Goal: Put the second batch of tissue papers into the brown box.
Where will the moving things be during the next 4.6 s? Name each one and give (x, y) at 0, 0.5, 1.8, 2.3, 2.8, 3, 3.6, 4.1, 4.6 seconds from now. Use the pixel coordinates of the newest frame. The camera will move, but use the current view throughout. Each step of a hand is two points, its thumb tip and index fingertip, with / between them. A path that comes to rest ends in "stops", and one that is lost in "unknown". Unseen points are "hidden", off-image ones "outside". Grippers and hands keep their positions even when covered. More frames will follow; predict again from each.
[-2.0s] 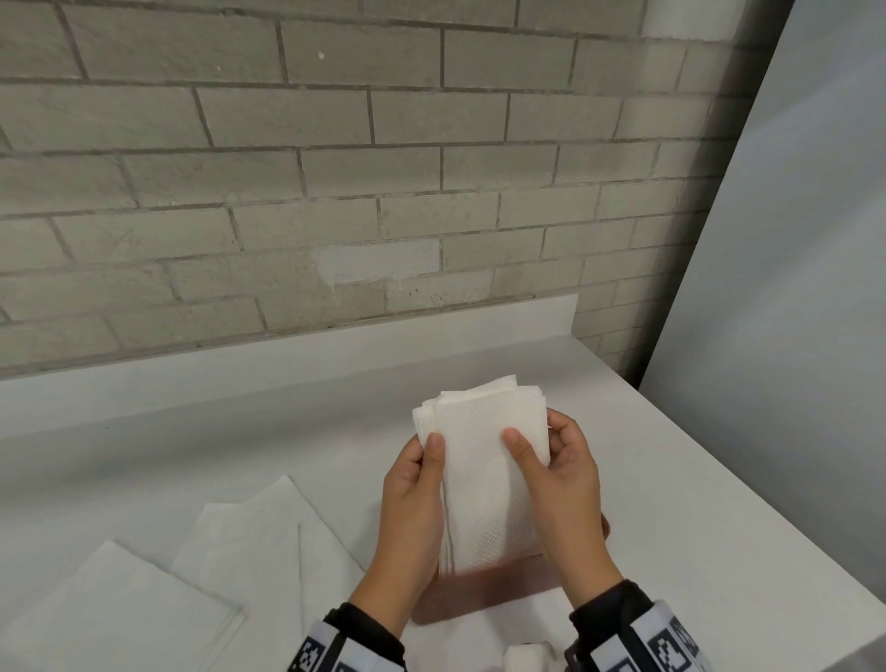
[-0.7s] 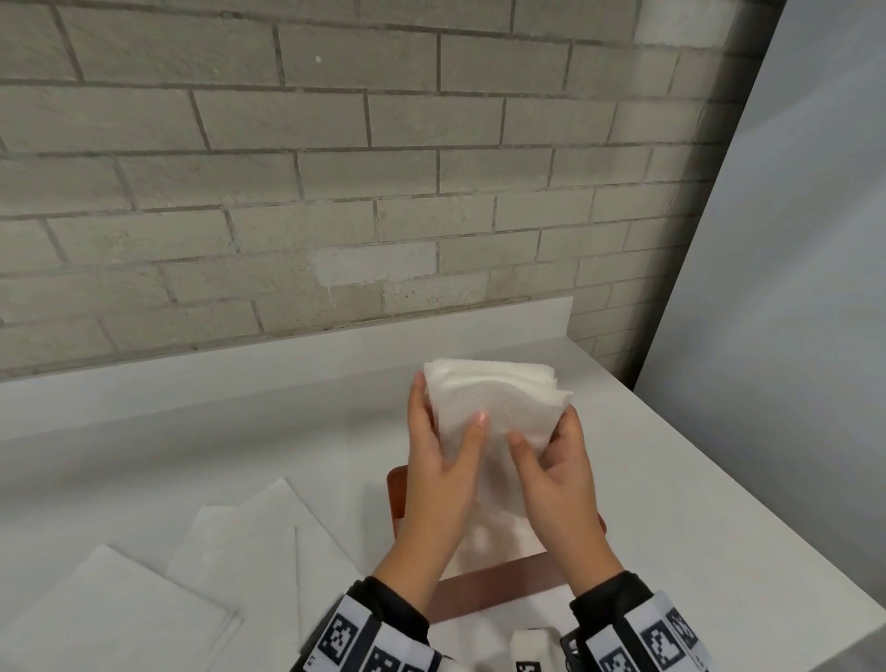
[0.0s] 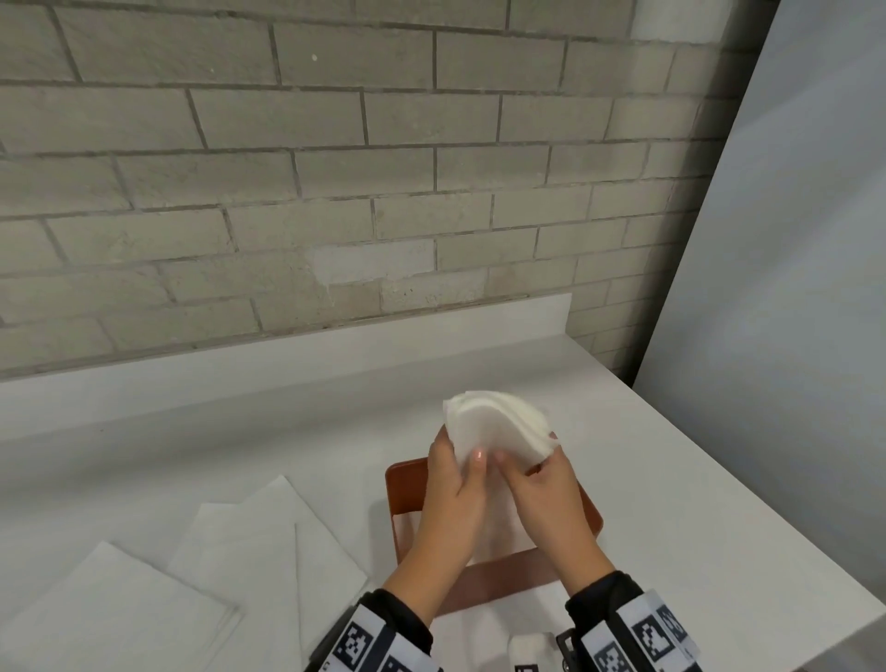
stack of white tissue papers: (497, 464) (485, 451) (482, 479) (474, 471) (482, 487) (484, 487) (485, 489) (486, 490) (480, 475)
left hand: (484, 443)/(480, 414) (487, 445)/(453, 405) (476, 445)/(472, 420) (449, 411)/(471, 409) (464, 435)/(480, 424) (463, 434)/(482, 421) (448, 438)/(475, 442) (447, 426)/(472, 429) (445, 429)/(453, 409)
right hand: (493, 449)/(506, 420) (477, 453)/(498, 419) (472, 436)/(476, 415) (480, 432)/(480, 431) (477, 421)/(482, 417) (478, 421)/(475, 400) (489, 431)/(494, 435) (477, 442)/(476, 422) (484, 434)/(537, 373)

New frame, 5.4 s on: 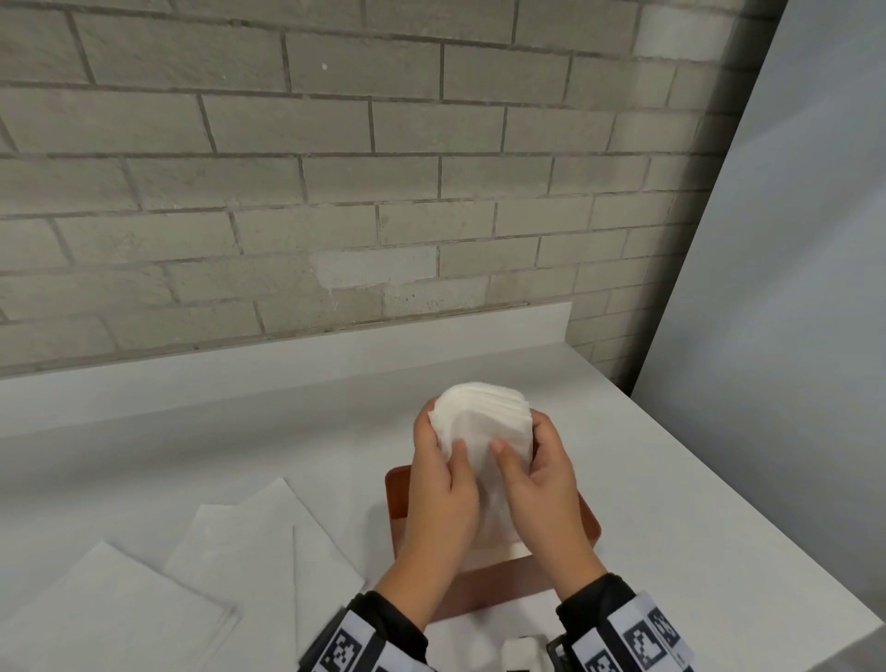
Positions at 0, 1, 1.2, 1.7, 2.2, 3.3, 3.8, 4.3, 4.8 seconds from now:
stack of white tissue papers: (485, 464) (486, 470) (488, 474) (488, 478) (489, 483) (486, 463) (495, 470) (503, 464) (493, 472)
left hand: (461, 436)/(451, 395) (480, 434)/(450, 401) (469, 425)/(459, 414) (476, 433)/(455, 407) (492, 432)/(469, 417) (453, 433)/(412, 374) (487, 447)/(463, 420) (480, 454)/(460, 424) (479, 425)/(458, 393)
right hand: (494, 442)/(502, 413) (487, 449)/(506, 415) (485, 448)/(510, 411) (481, 469)/(519, 409) (478, 455)/(495, 421) (517, 468)/(515, 460) (488, 460)/(506, 423) (494, 459)/(503, 428) (484, 439)/(495, 411)

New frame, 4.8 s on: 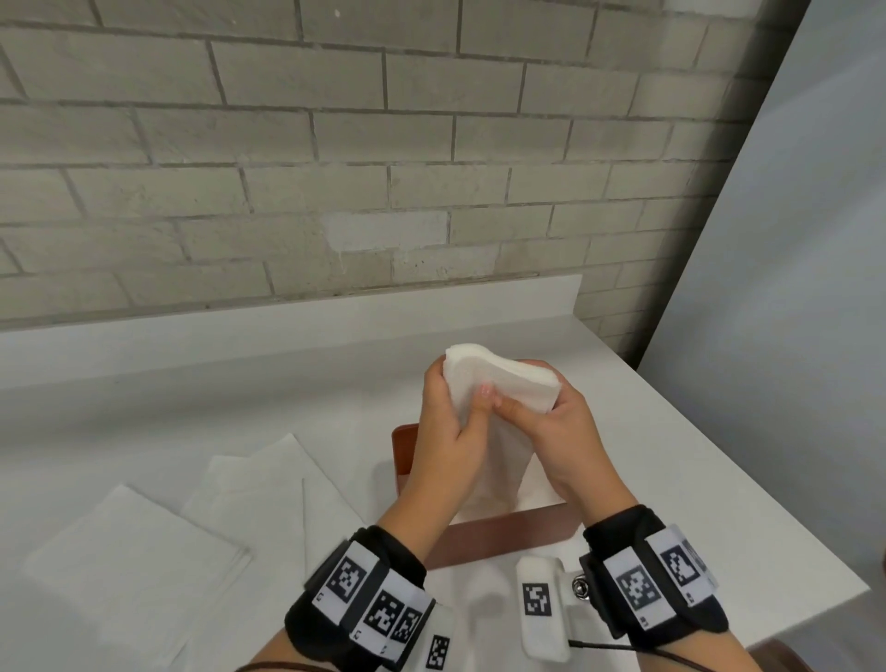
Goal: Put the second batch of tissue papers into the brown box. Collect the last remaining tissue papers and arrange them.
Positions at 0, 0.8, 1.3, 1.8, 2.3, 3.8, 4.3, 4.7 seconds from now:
stack of white tissue papers: (498, 427) (520, 416) (493, 443) (482, 477) (545, 476) stops
folded white tissue papers: (274, 518) (274, 518) (274, 518) (274, 518) (274, 518) (148, 525) (128, 505) (96, 488)
folded white tissue papers: (138, 568) (138, 568) (138, 568) (138, 568) (17, 613) (94, 523) (156, 545) (140, 548)
left hand: (486, 382)/(466, 351) (475, 420)/(472, 414) (450, 400)/(453, 392) (201, 514)/(203, 518) (146, 565)/(183, 515) (188, 489)/(194, 488) (216, 517)/(179, 499) (216, 511)/(201, 491)
right hand: (490, 397)/(502, 370) (541, 392)/(554, 368) (546, 425)/(538, 408) (517, 465)/(520, 455) (296, 491)/(317, 475) (291, 500)/(327, 485) (317, 453)/(328, 430) (317, 435)/(328, 413)

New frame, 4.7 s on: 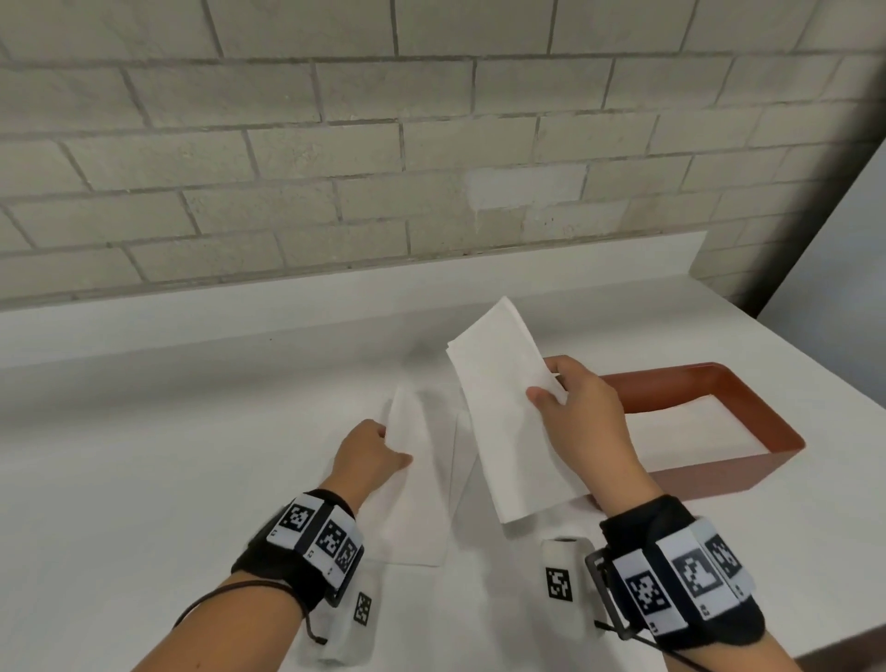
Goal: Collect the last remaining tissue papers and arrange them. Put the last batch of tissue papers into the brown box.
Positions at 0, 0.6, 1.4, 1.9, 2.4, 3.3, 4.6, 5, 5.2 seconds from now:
folded white tissue papers: (512, 413) (535, 440) (783, 380) outside outside outside outside outside outside
folded white tissue papers: (411, 478) (422, 483) (619, 315) hidden hidden hidden hidden hidden hidden
left hand: (410, 454)/(388, 437) (425, 429)/(407, 418) (552, 342)/(555, 331) (764, 324)/(723, 305) (703, 350)/(673, 316) (718, 327)/(678, 285) (703, 339)/(688, 310) (707, 330)/(704, 302) (697, 350)/(684, 319)
right hand: (534, 384)/(536, 364) (554, 409)/(558, 394) (631, 378)/(624, 357) (743, 328)/(744, 319) (702, 366)/(710, 331) (726, 337)/(766, 279) (709, 343)/(719, 308) (723, 336)/(744, 302) (727, 347)/(755, 300)

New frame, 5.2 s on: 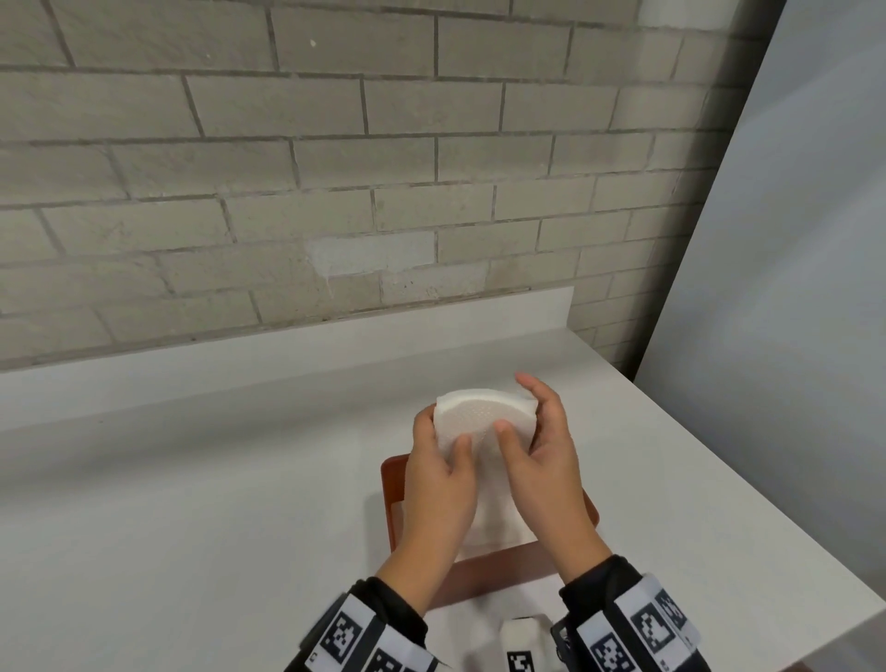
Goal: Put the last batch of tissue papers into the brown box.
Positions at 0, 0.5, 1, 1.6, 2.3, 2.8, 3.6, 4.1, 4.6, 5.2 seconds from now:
folded white tissue papers: (486, 464) (483, 464) (477, 470) (478, 475) (467, 476) (483, 441) (481, 451) (503, 463) hidden hidden
left hand: (469, 428)/(455, 396) (465, 431)/(471, 410) (450, 412)/(464, 408) (434, 406)/(470, 415) (441, 399)/(469, 405) (449, 392)/(456, 385) (443, 443)/(444, 424) (474, 432)/(475, 418) unknown
right hand: (501, 423)/(515, 375) (475, 409)/(477, 386) (478, 407)/(483, 404) (491, 403)/(486, 404) (481, 408)/(479, 406) (493, 417)/(492, 396) (501, 414)/(517, 396) (538, 414)/(535, 405) unknown

